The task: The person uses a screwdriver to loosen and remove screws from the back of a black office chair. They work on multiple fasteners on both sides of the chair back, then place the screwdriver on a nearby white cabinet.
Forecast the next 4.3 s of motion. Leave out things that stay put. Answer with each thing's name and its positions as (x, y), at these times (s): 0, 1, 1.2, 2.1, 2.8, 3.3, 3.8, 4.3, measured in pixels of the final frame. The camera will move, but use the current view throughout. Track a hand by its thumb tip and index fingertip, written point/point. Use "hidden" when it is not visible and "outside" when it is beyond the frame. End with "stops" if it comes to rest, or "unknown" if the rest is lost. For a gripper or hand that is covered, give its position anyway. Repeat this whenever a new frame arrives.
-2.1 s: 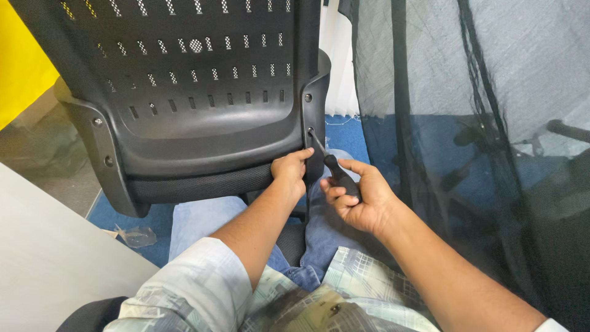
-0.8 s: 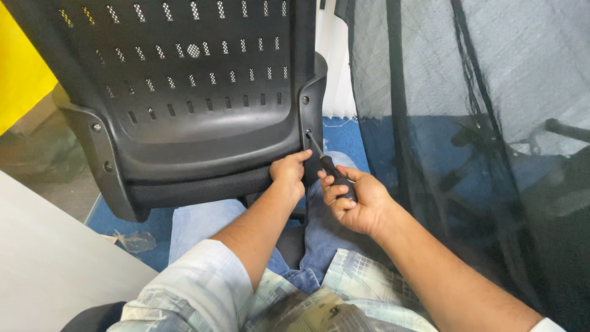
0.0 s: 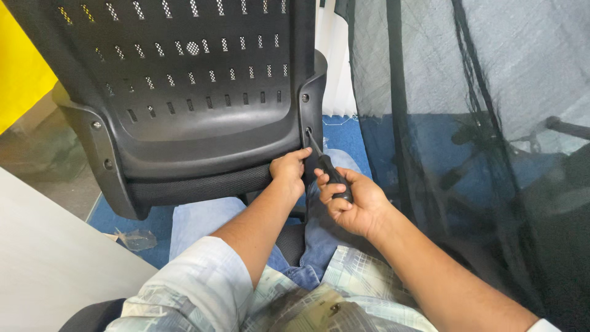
right hand: (335, 167)/(319, 169) (327, 184)/(331, 186) (334, 181)/(332, 191) (342, 162)/(331, 173) (342, 167)/(333, 176) (333, 179)/(341, 173) (338, 172)/(339, 177) (349, 162)/(336, 172)

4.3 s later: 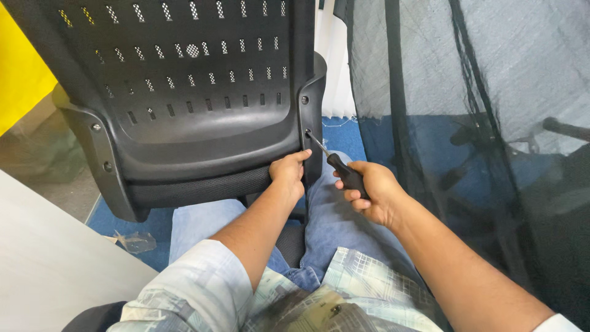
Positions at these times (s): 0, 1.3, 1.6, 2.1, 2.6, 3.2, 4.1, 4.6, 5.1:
right hand: (348, 162)/(335, 173) (342, 181)/(350, 166) (354, 181)/(352, 159) (356, 178)/(351, 158) (339, 172)/(337, 177) (337, 173)/(346, 169) (342, 162)/(326, 174) (353, 161)/(345, 177) (343, 173)/(352, 182)

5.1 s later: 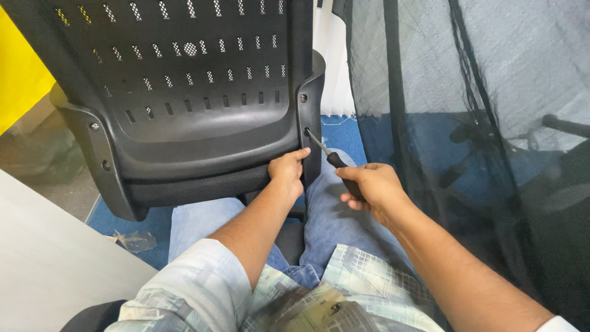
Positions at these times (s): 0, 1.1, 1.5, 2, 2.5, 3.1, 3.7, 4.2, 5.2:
right hand: (342, 171)/(350, 180) (346, 180)/(354, 160) (342, 181)/(348, 161) (336, 179)/(348, 175) (343, 161)/(339, 176) (340, 157)/(326, 167) (343, 162)/(330, 176) (341, 170)/(342, 181) (339, 159)/(335, 173)

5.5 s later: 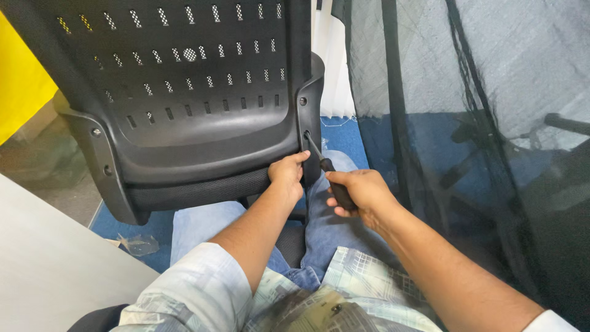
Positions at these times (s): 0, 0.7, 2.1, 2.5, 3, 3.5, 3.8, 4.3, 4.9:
left hand: (308, 152)/(304, 152) (307, 152)/(304, 153) (309, 151)/(305, 151) (308, 151)/(304, 151) (308, 151)/(305, 152) (285, 137)/(298, 154) (285, 137)/(299, 149) stops
right hand: (332, 177)/(336, 187) (343, 169)/(332, 182) (332, 167)/(327, 178) (328, 180)/(331, 184) (333, 157)/(322, 165) (329, 173)/(334, 190) (332, 164)/(325, 177) (336, 177)/(341, 185) (331, 173)/(330, 183)

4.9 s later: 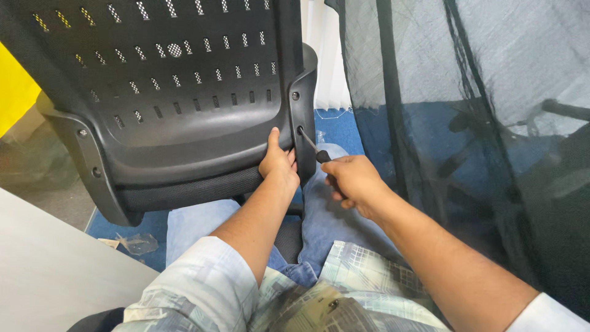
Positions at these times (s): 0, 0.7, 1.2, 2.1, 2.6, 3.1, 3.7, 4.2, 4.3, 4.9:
black-handled screwdriver: (324, 160) (326, 159) (329, 158) (340, 124) (327, 110) (357, 68) (362, 76) (263, 168) (255, 173) (248, 175)
black office chair with perforated back: (184, 107) (184, 106) (183, 106) (190, 115) (201, 121) (242, 89) (250, 80) (242, 111) stops
left hand: (275, 127)/(288, 148) (276, 127)/(287, 144) (274, 128)/(286, 145) (116, 133)/(104, 144) (66, 139)/(93, 157) (114, 87)/(142, 100) (159, 128)/(186, 135) (169, 138)/(184, 142) (165, 139)/(177, 142) (178, 137)/(182, 144)
right hand: (324, 167)/(325, 177) (329, 172)/(337, 173) (332, 152)/(322, 161) (319, 139)/(328, 137) (309, 119)/(312, 115) (340, 75)/(343, 72) (345, 94)/(350, 87) (273, 180)/(263, 176) (264, 185)/(255, 181) (256, 193)/(261, 181)

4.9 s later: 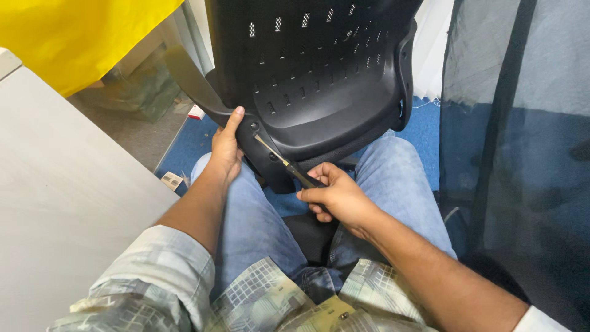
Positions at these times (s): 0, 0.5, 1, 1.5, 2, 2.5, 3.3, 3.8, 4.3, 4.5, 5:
right hand: (299, 194)/(308, 181) (301, 183)/(295, 188) (300, 175)/(294, 180) (311, 169)/(304, 181) (314, 164)/(304, 180) (307, 175)/(306, 191) (316, 169)/(302, 185) (308, 175)/(304, 197) (300, 173)/(308, 189) (314, 168)/(300, 185) (312, 175)/(309, 188)

